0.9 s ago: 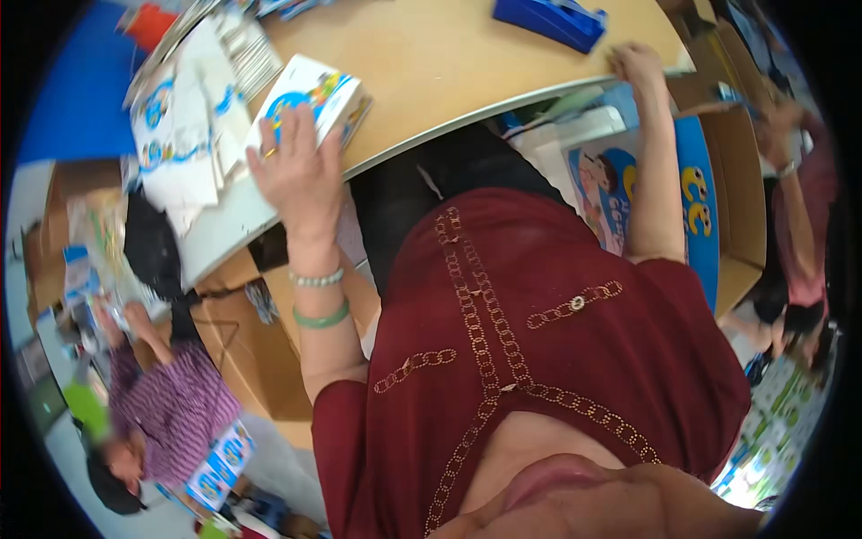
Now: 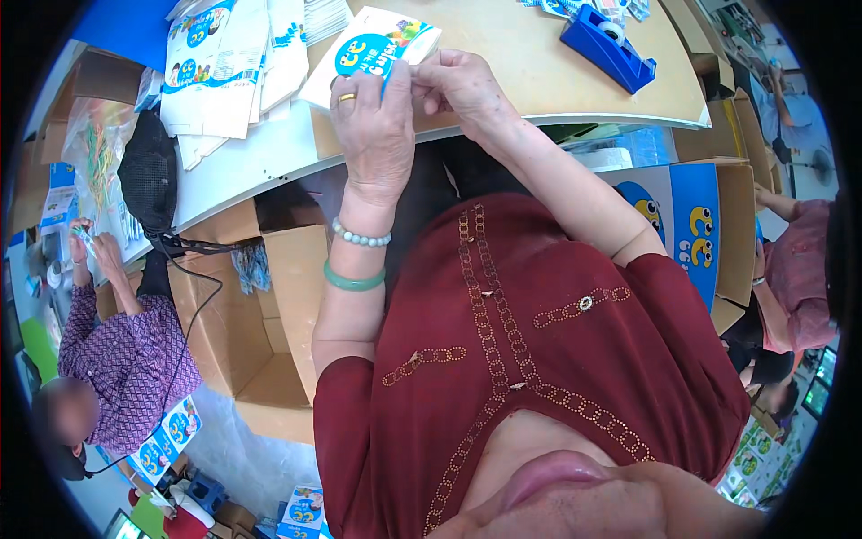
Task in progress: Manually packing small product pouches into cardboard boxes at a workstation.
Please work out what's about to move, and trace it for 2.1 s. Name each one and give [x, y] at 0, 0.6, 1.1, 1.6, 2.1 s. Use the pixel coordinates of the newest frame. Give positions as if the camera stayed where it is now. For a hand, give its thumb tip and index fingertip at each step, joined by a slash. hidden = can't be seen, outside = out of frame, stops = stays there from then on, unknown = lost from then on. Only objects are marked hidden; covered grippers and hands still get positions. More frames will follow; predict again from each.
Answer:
small white and blue printed product box: [373, 59] [377, 55] [363, 84] [393, 65] [646, 143]
left hand: [402, 89]/[396, 77] [412, 76]/[402, 73] [383, 103]/[363, 102] [359, 125]/[334, 91] [438, 131]/[428, 97]
right hand: [409, 69]/[415, 77] [438, 73]/[445, 70] [350, 78]/[351, 59] [374, 128]/[366, 89] [664, 178]/[638, 73]

